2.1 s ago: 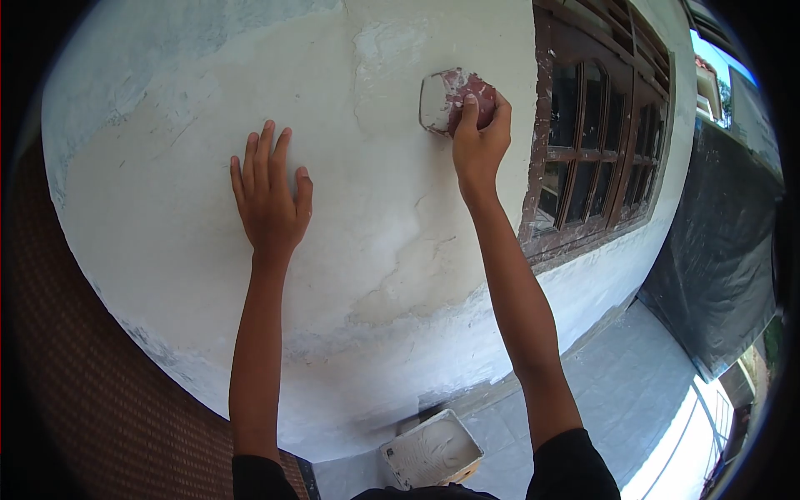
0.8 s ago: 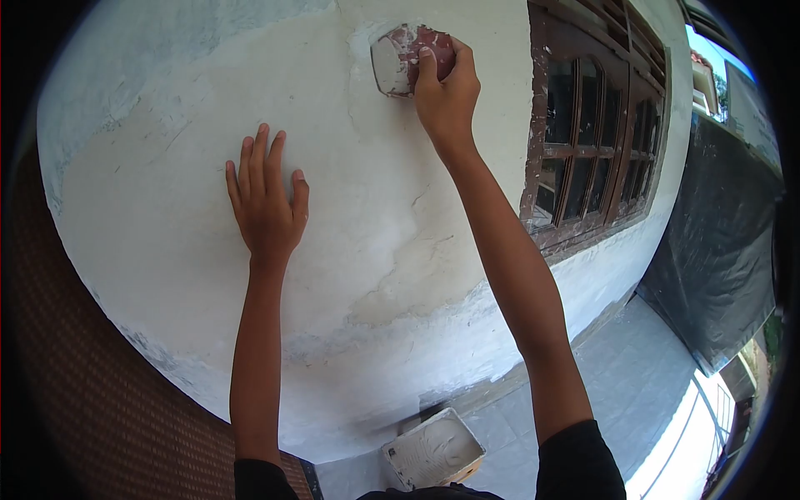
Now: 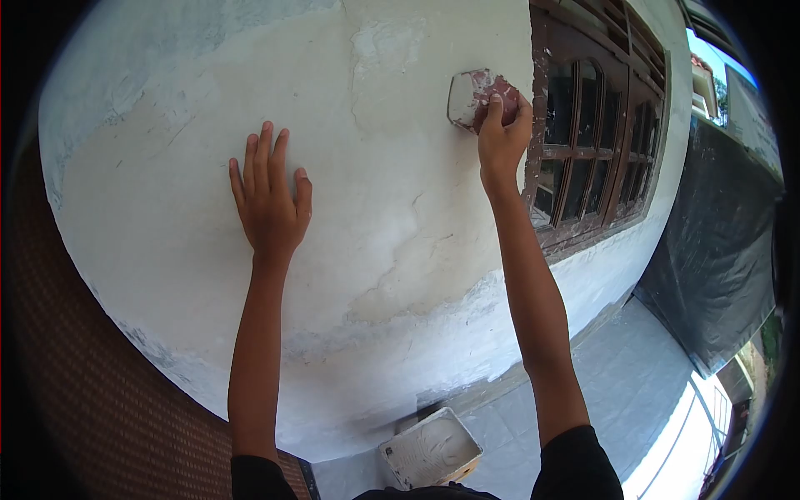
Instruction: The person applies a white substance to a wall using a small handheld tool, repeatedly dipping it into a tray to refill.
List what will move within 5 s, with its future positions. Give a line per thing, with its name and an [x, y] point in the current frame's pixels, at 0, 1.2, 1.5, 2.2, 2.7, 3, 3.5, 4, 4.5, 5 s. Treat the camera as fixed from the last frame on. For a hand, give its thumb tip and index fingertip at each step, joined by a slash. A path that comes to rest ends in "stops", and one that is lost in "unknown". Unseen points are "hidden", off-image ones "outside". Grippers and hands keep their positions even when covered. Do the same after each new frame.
red plastic putty scraper: [481, 101] [471, 112] [477, 116] [509, 111] [464, 97] [522, 129] [490, 268] [447, 392] [451, 447] [450, 457]
right hand: [494, 98]/[503, 92] [489, 105]/[497, 97] [487, 107]/[499, 98] [518, 105]/[523, 103] [477, 95]/[487, 81] [535, 130]/[541, 130] [507, 265]/[505, 255] [457, 385]/[455, 380] [454, 441]/[450, 436] [455, 453]/[449, 451]

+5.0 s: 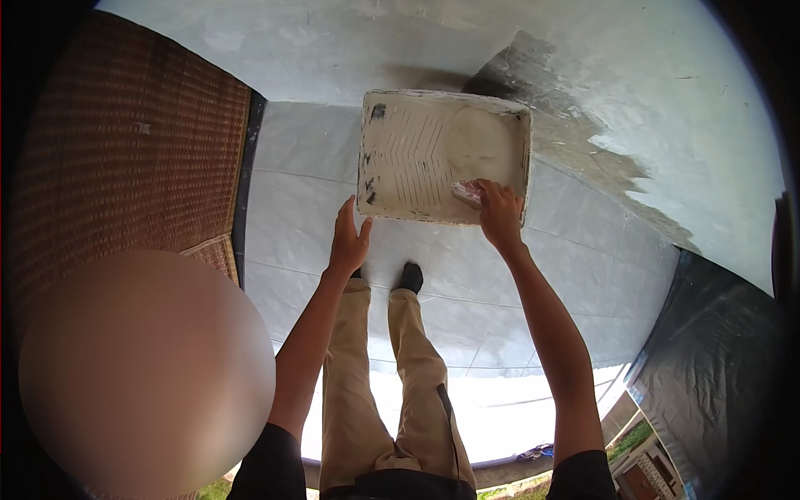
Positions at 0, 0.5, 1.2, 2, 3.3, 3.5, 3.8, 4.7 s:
red plastic putty scraper: [471, 194] [461, 209] [462, 200] [479, 201] hidden hidden hidden hidden
right hand: [484, 195]/[478, 184] [471, 210]/[462, 202] [468, 195]/[458, 189] [483, 185]/[472, 182] unknown

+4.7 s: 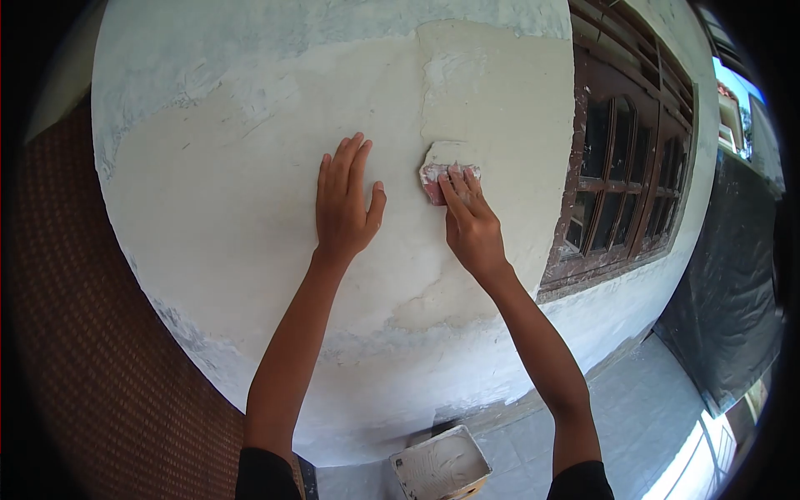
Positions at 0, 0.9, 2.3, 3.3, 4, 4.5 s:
red plastic putty scraper: [448, 172] [448, 189] [455, 150] [567, 165] [517, 165] [480, 172]
right hand: [457, 206]/[444, 177] [462, 216]/[442, 192] [466, 150]/[477, 129] [572, 162]/[580, 161] [521, 163]/[529, 152] [501, 165]/[514, 151]

